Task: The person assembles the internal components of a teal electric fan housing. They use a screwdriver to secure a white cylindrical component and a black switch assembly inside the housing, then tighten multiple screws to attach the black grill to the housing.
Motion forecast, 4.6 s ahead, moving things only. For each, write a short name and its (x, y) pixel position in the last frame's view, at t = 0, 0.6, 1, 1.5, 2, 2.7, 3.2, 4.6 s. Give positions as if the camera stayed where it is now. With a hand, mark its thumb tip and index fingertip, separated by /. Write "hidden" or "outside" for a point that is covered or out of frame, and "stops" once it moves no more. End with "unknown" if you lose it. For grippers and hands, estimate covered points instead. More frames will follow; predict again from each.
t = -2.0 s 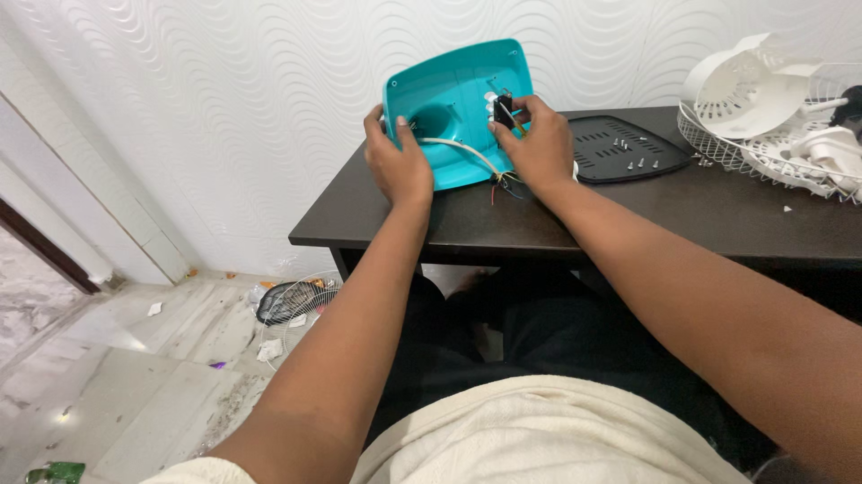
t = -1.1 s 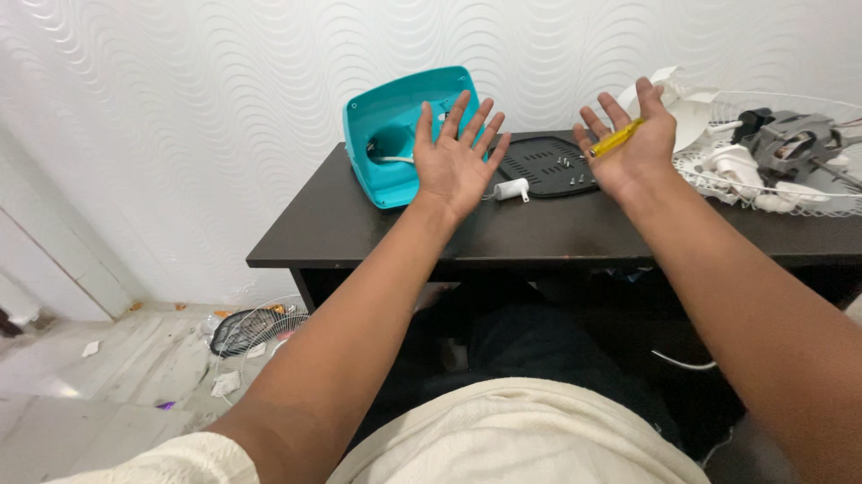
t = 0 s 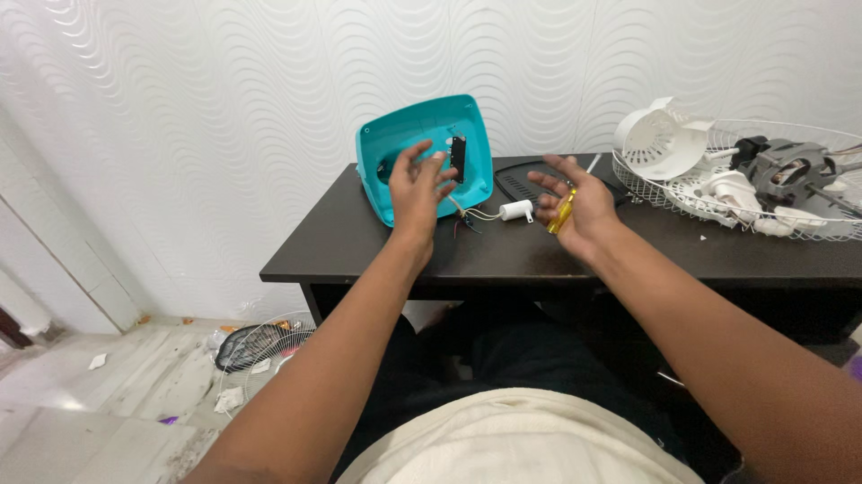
teal fan base housing: (424, 157) (424, 148) (396, 146) (395, 137) (428, 146) (428, 148) (429, 148) (403, 130)
black switch assembly: (458, 159) (449, 144) (447, 158) (437, 180) (453, 165) (459, 166) (458, 166) (437, 126)
yellow screwdriver: (564, 207) (474, 137) (489, 145) (486, 158) (502, 149) (498, 149) (494, 148) (507, 183)
white cylindrical capacitor: (516, 211) (516, 211) hidden hidden hidden hidden hidden (486, 221)
white cable with wires: (455, 203) (431, 176) (411, 177) (396, 176) (413, 195) (431, 179) (432, 180) (433, 170)
left hand: (440, 154)/(431, 142) (389, 195)/(365, 166) (334, 158)/(328, 150) (317, 146)/(345, 154) (379, 155)/(380, 163) (375, 156)/(377, 161) (376, 157)/(381, 162) (360, 164)/(365, 166)
right hand: (572, 155)/(550, 154) (446, 157)/(467, 145) (452, 151)/(458, 150) (443, 170)/(449, 172) (461, 157)/(471, 150) (468, 162)/(477, 155) (467, 156)/(484, 163) (494, 206)/(479, 214)

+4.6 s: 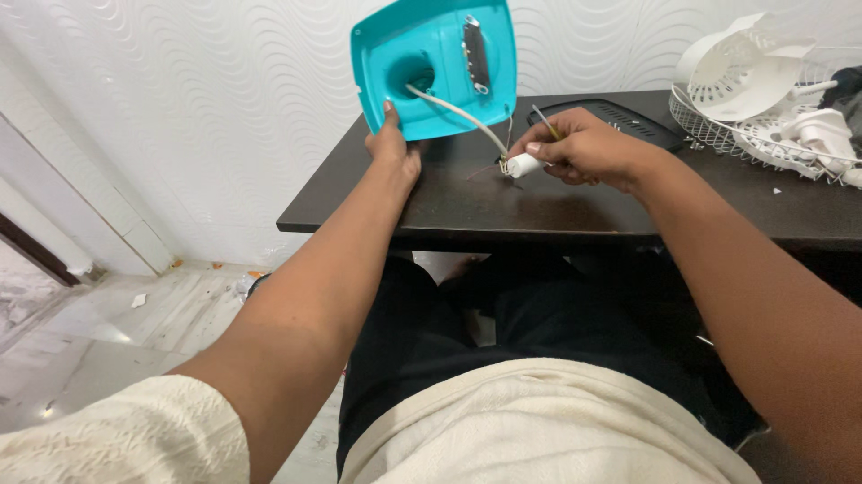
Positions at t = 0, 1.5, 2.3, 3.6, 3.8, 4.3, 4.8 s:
teal fan base housing: (435, 67) (473, 82) (478, 80) (478, 81) (479, 82) (439, 68) (430, 69)
black switch assembly: (475, 55) (504, 92) hidden (510, 96) (511, 95) (473, 66) (462, 64)
yellow screwdriver: (548, 125) (517, 95) (483, 91) (514, 157) (517, 166) (544, 94) (626, 43)
white cylindrical capacitor: (524, 164) (517, 172) (507, 158) (494, 174) (496, 171) (527, 110) (585, 42)
white cable with wires: (465, 114) (473, 91) (454, 78) (482, 102) (478, 105) (464, 73) (472, 56)
left hand: (388, 105)/(393, 108) (409, 94)/(419, 98) (418, 94)/(425, 100) (416, 93)/(422, 99) (415, 95)/(420, 101) (383, 100)/(387, 100) (375, 108)/(382, 107)
right hand: (532, 151)/(515, 160) (504, 108)/(508, 99) (478, 94)/(472, 83) (503, 155)/(532, 133) (477, 185)/(518, 144) (512, 125)/(528, 102) (584, 47)/(570, 42)

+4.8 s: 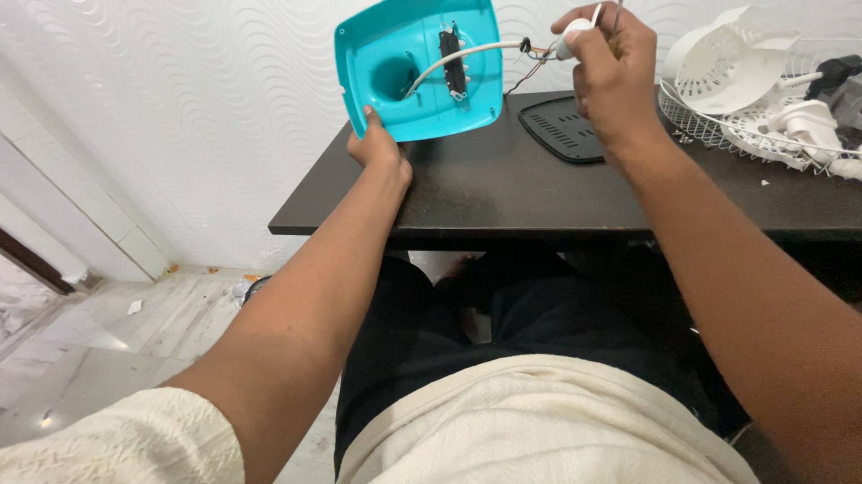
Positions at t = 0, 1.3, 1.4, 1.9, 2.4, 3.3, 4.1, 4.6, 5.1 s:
teal fan base housing: (420, 67) (452, 85) (453, 86) (449, 84) (436, 82) (462, 77) (463, 80) (467, 81) (482, 82)
black switch assembly: (453, 62) (486, 78) (486, 80) (481, 82) (466, 81) (492, 78) (495, 72) (499, 75) (512, 61)
yellow screwdriver: (614, 38) (482, 127) (484, 125) (479, 131) (474, 152) (474, 148) (515, 81) (509, 88) (499, 74)
white cylindrical capacitor: (574, 38) (471, 131) (475, 130) (471, 137) (460, 151) (460, 152) (457, 152) (444, 164) (458, 162)
white cable with wires: (461, 54) (448, 71) (446, 71) (456, 93) (431, 98) (446, 88) (455, 92) (452, 104) (471, 84)
left hand: (366, 108)/(374, 106) (424, 99)/(404, 69) (430, 103)/(418, 66) (445, 106)/(446, 102) (425, 109)/(419, 103) (395, 106)/(378, 99) (395, 93)/(389, 93) (397, 89)/(394, 87) (435, 95)/(420, 94)
right hand: (572, 43)/(558, 38) (468, 137)/(458, 124) (471, 133)/(460, 131) (469, 141)/(460, 142) (458, 162)/(449, 147) (452, 168)/(454, 148) (490, 97)/(490, 97) (481, 121)/(485, 115) (491, 96)/(504, 96)

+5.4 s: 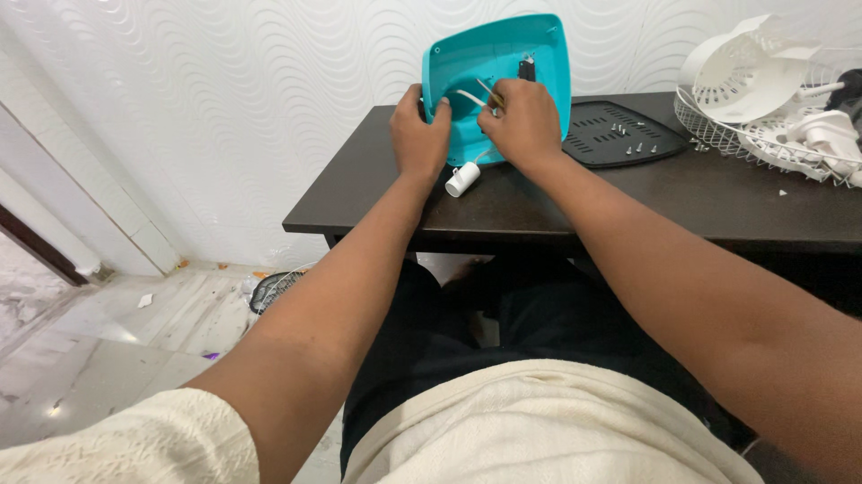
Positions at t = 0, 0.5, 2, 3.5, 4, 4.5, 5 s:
black switch assembly: (527, 70) (529, 62) (529, 82) (509, 64) (519, 73) (524, 77) (516, 75)
yellow screwdriver: (492, 93) (491, 81) (533, 130) (536, 72) (537, 86) (537, 92) (528, 94)
white cylindrical capacitor: (462, 179) (467, 174) (496, 152) (491, 99) stops
white cable with wires: (471, 97) (473, 97) (483, 100) (465, 145) (454, 133) hidden hidden
left hand: (444, 98)/(430, 90) (440, 103)/(432, 97) (454, 112)/(475, 93) (469, 139)/(453, 131) (470, 144)/(454, 126) (480, 123)/(486, 99) (475, 119)/(480, 96)
right hand: (489, 113)/(497, 114) (498, 108)/(502, 104) (502, 171)/(487, 120) (483, 101)/(500, 84) (487, 103)/(502, 89) (493, 101)/(505, 97) (510, 78)/(499, 102)

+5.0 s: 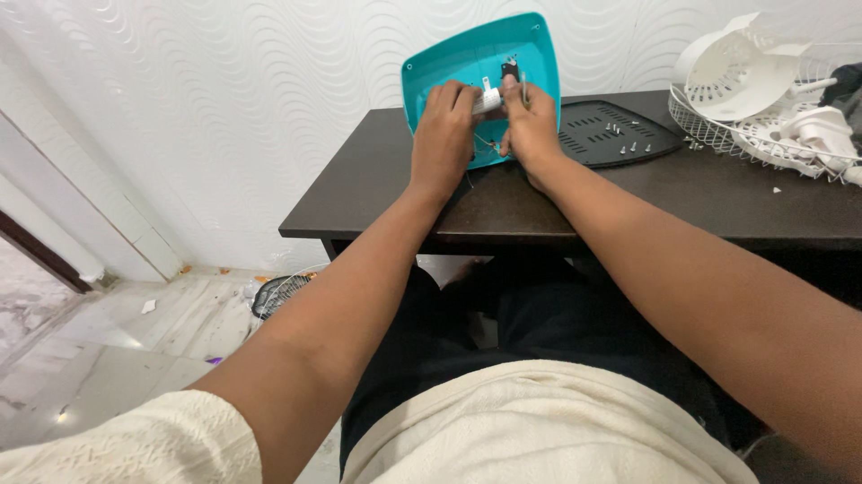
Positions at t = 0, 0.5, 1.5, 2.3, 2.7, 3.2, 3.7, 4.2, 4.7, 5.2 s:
yellow screwdriver: (525, 91) (529, 91) (657, 109) (653, 119) (584, 76) (541, 82) (540, 86) (545, 83) (547, 85) (537, 66)
white cylindrical capacitor: (486, 101) (476, 98) (476, 102) (476, 102) (475, 105) (482, 108) (489, 113) (491, 113) (495, 116) (486, 106)
left hand: (473, 118)/(476, 95) (468, 116)/(468, 93) (470, 119)/(468, 96) (470, 120)/(470, 96) (472, 120)/(469, 96) (478, 124)/(477, 100) (483, 129)/(486, 107) (487, 129)/(485, 109) (489, 131)/(488, 111) (428, 87)/(372, 55)
right hand: (507, 76)/(496, 100) (514, 74)/(497, 97) (648, 144)/(651, 137) (643, 149)/(652, 148) (537, 100)/(543, 87) (496, 97)/(501, 88) (499, 101)/(503, 94) (501, 99)/(507, 94) (502, 99)/(509, 91) (491, 87)/(496, 84)

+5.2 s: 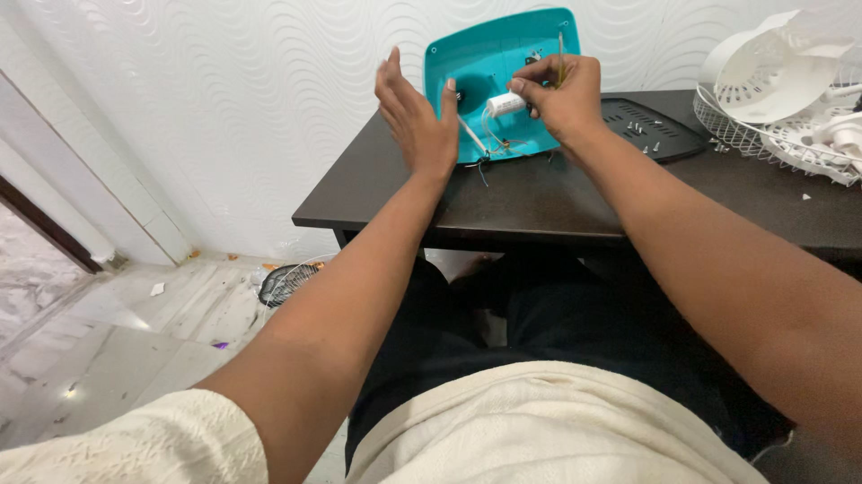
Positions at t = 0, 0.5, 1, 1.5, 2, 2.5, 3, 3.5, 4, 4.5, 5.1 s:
black switch assembly: (533, 60) hidden hidden hidden hidden hidden hidden (529, 84) (532, 83) (527, 71) hidden
yellow screwdriver: (560, 65) (545, 62) (542, 59) (536, 58) (520, 49) (524, 48) (525, 47) (556, 70) (539, 74) (528, 72) (511, 71)
white cylindrical capacitor: (506, 104) (500, 103) (494, 101) stops
white cable with wires: (471, 134) (471, 134) (471, 134) (471, 134) (459, 121) stops
left hand: (448, 83)/(393, 49) (451, 95)/(421, 48) (497, 117)/(476, 98) (493, 125)/(479, 108) (493, 119)/(476, 101) stops
right hand: (513, 84)/(517, 82) (503, 81)/(505, 78) (499, 79)/(502, 76) (497, 81)/(500, 78) (493, 79)/(496, 76) (488, 82)/(491, 77) (491, 79)/(499, 77) (538, 71)/(529, 69) (534, 81)/(534, 64) (524, 82)/(522, 61) (520, 71)/(536, 88)

